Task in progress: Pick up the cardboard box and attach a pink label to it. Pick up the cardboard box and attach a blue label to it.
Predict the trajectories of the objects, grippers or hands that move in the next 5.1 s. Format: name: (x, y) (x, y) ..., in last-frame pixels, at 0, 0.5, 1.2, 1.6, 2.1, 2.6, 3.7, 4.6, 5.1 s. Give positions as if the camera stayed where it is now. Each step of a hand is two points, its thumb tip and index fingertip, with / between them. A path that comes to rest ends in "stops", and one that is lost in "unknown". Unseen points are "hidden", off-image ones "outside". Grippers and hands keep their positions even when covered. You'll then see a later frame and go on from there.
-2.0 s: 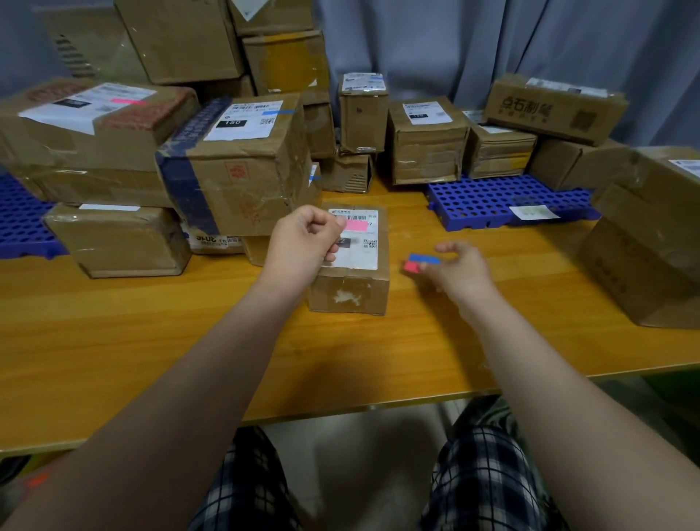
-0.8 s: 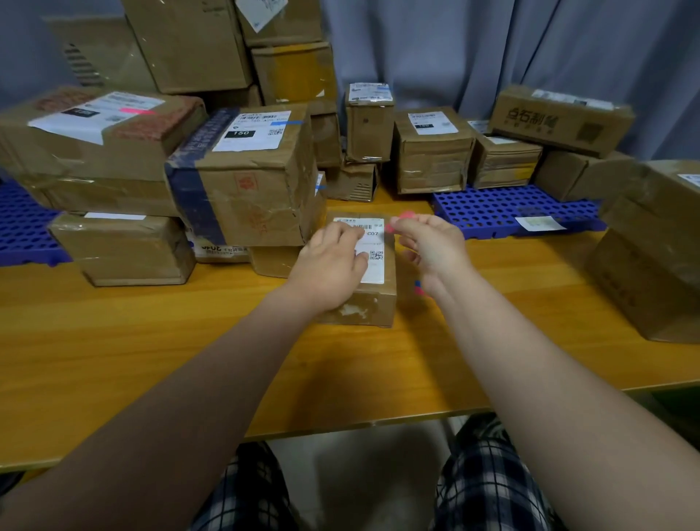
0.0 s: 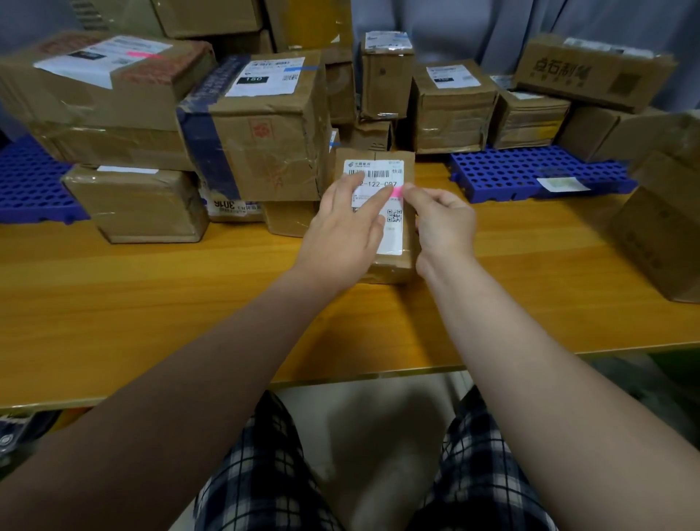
small cardboard box with white shipping label: (375, 221) (381, 209) (399, 163) stops
cardboard box with 010 shipping label: (675, 162) (675, 162) (675, 162) outside outside (405, 73) (393, 271) (400, 277) (400, 277)
pad of pink and blue sticky labels: (442, 251) (442, 251) (442, 251) (442, 251) (442, 251) (442, 251) hidden (415, 167) (399, 184)
pink sticky label: (397, 192) (398, 196) (388, 171) (384, 159) stops
left hand: (376, 211)/(385, 183) (404, 236)/(374, 188) (408, 180)/(399, 150) (657, 140)/(635, 126) (573, 41)/(545, 18) (374, 136)/(344, 59) (388, 221)/(373, 195) (412, 179)/(409, 161) (412, 195)/(401, 167)
right hand: (402, 188)/(407, 195) (409, 192)/(412, 196) (445, 142)/(447, 124) outside (558, 84)/outside (420, 116)/(443, 61) (436, 239)/(450, 233) (427, 174)/(404, 173) (412, 190)/(386, 184)

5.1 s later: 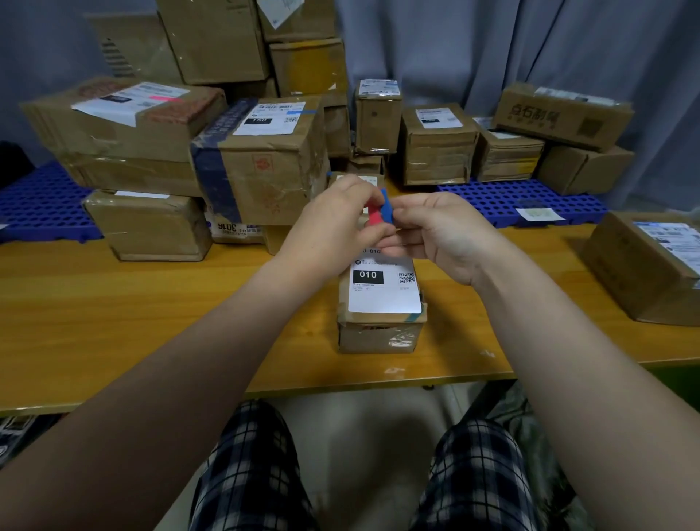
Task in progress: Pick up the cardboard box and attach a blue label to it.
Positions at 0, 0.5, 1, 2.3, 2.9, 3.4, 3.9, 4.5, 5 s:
pad of pink and blue sticky labels: (382, 211) (383, 206) (390, 204) (381, 219) (443, 287) stops
blue sticky label: hidden hidden hidden (378, 202) (385, 210) (394, 213) (413, 238) (403, 255) (400, 255)
left hand: (392, 221)/(383, 196) (395, 222)/(383, 199) (391, 224)/(384, 207) (383, 217)/(384, 219) (370, 205)/(369, 213) (384, 207)/(383, 216) (386, 266)/(389, 230) (388, 264)/(401, 249) (384, 267)/(384, 246)
right hand: (392, 216)/(370, 211) (387, 208)/(378, 207) (391, 208)/(387, 208) (378, 217)/(376, 220) (443, 267)/(449, 262) (394, 220)/(397, 208) (414, 234)/(424, 236) (400, 251)/(406, 258) (412, 248)/(436, 243)

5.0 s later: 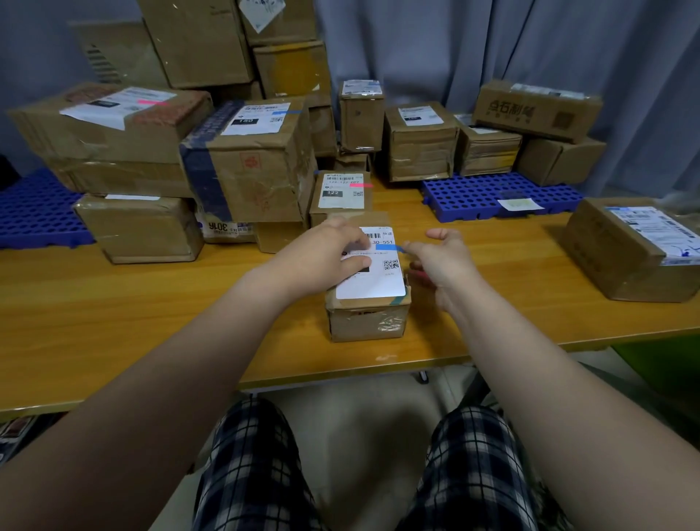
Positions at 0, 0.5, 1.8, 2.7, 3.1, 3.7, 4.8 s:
cardboard box with 010 shipping label: (369, 281) (401, 194) (346, 165) stops
cardboard box with handwritten 2-1-5: (634, 249) (634, 249) (660, 243) (447, 184) (384, 219) (371, 278) (369, 295)
pad of pink and blue sticky labels: (427, 279) (427, 279) (427, 279) (427, 279) (427, 279) hidden (370, 217)
blue sticky label: (387, 247) (432, 173) (364, 144) stops
left hand: (371, 256)/(370, 237) (398, 189)/(376, 145) (557, 206)/(543, 204) (398, 215)/(362, 150) (339, 238)/(318, 181) (349, 248)/(341, 225) (372, 229)/(368, 205)
right hand: (398, 238)/(421, 233) (421, 187)/(453, 173) (609, 235)/(656, 211) (444, 193)/(464, 159) (402, 214)/(417, 197) (418, 263)/(443, 263) (382, 224)/(378, 227)

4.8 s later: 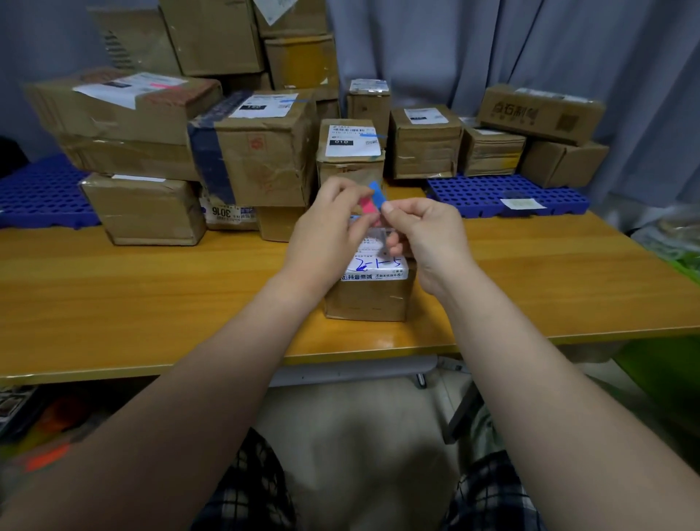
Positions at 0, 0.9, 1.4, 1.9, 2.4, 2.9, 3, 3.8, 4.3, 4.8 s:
cardboard box with handwritten 2-1-5: (369, 274) (369, 274) (369, 274) (369, 274) (369, 274) (369, 274) (369, 274) (370, 264) (370, 263) (381, 264)
pad of pink and blue sticky labels: (373, 200) (367, 211) (372, 221) (375, 216) (434, 254) hidden hidden hidden hidden hidden
blue sticky label: hidden hidden hidden hidden (375, 199) (387, 203) (387, 205) (387, 210) (387, 226) (399, 228)
left hand: (374, 211)/(371, 189) (360, 207)/(363, 208) (372, 213)/(368, 212) (377, 210)/(376, 210) (362, 196)/(359, 207) (376, 201)/(378, 209) (378, 197)/(382, 207) (371, 227)/(368, 213) (371, 224)/(383, 212) (373, 243)/(345, 231)
right hand: (384, 206)/(380, 209) (387, 213)/(375, 207) (369, 203)/(375, 214) (376, 205)/(377, 213) (441, 247)/(452, 244) (379, 218)/(384, 197) (382, 209)/(385, 198) (394, 205)/(398, 209) (386, 219)/(405, 223) (409, 217)/(429, 219)

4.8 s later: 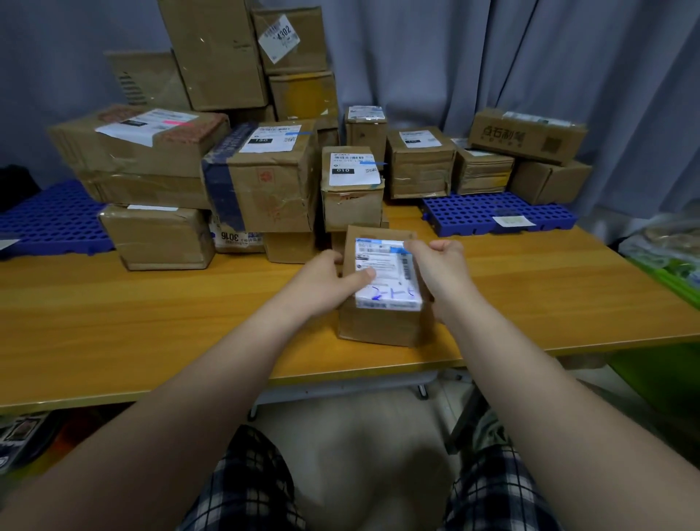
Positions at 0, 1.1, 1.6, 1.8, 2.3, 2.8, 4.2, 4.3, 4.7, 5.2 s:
cardboard box with handwritten 2-1-5: (384, 285) (279, 91) stops
cardboard box with 150 shipping label: (420, 162) (420, 162) (420, 162) (414, 160) (426, 190) (450, 221) (449, 224) (456, 227) stops
pad of pink and blue sticky labels: hidden (442, 292) (442, 292) (442, 292) (442, 292) (442, 292) (425, 300) (423, 299) (418, 296) (414, 273)
blue sticky label: (399, 251) hidden (294, 68) stops
left hand: (376, 267)/(349, 254) outside (436, 82)/(427, 89) (429, 120)/(398, 133) (433, 147)/(410, 162) (454, 194)/(422, 192) (436, 304)/(396, 288) (432, 305)/(393, 286) (434, 301)/(394, 282) (409, 272)/(395, 260)
right hand: (409, 242)/(428, 242) (338, 14)/(351, 10) (463, 100)/(466, 103) (454, 125)/(453, 129) (464, 150)/(475, 159) (490, 205)/(502, 195) (484, 217)/(489, 212) (492, 219)/(498, 216) (502, 222)/(505, 218) (493, 227)/(497, 223)

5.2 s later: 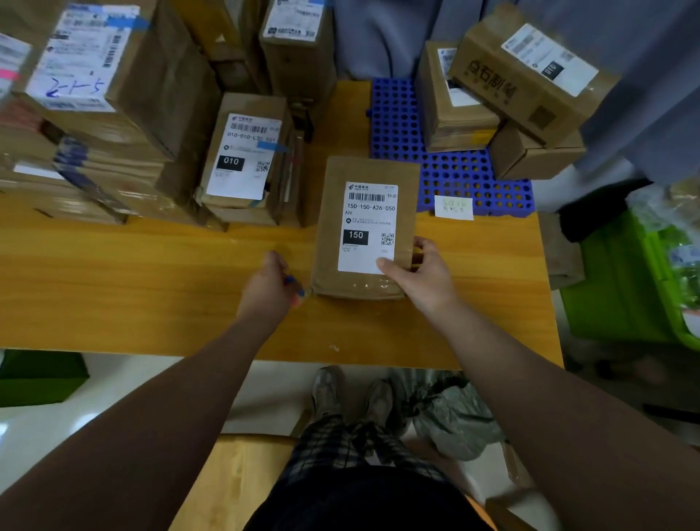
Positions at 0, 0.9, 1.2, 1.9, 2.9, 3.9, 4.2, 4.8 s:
pad of pink and blue sticky labels: (294, 288) (352, 202) (347, 201) (366, 211) (430, 266) (424, 282) (424, 282) hidden
blue sticky label: hidden hidden hidden hidden (386, 219) (406, 214) (390, 215) (385, 209)
left hand: (294, 281)/(284, 266) (352, 171)/(340, 163) (354, 181)/(335, 177) (360, 199)/(357, 200) (366, 213)/(370, 222) (359, 200)/(359, 200) (365, 203)/(366, 189) (371, 233)/(381, 201)
right hand: (378, 260)/(402, 238) (352, 191)/(347, 187) (351, 199)/(338, 187) (368, 197)/(356, 199) (443, 258)/(440, 265) (404, 213)/(411, 212) (400, 209)/(405, 211) (387, 204)/(415, 206)

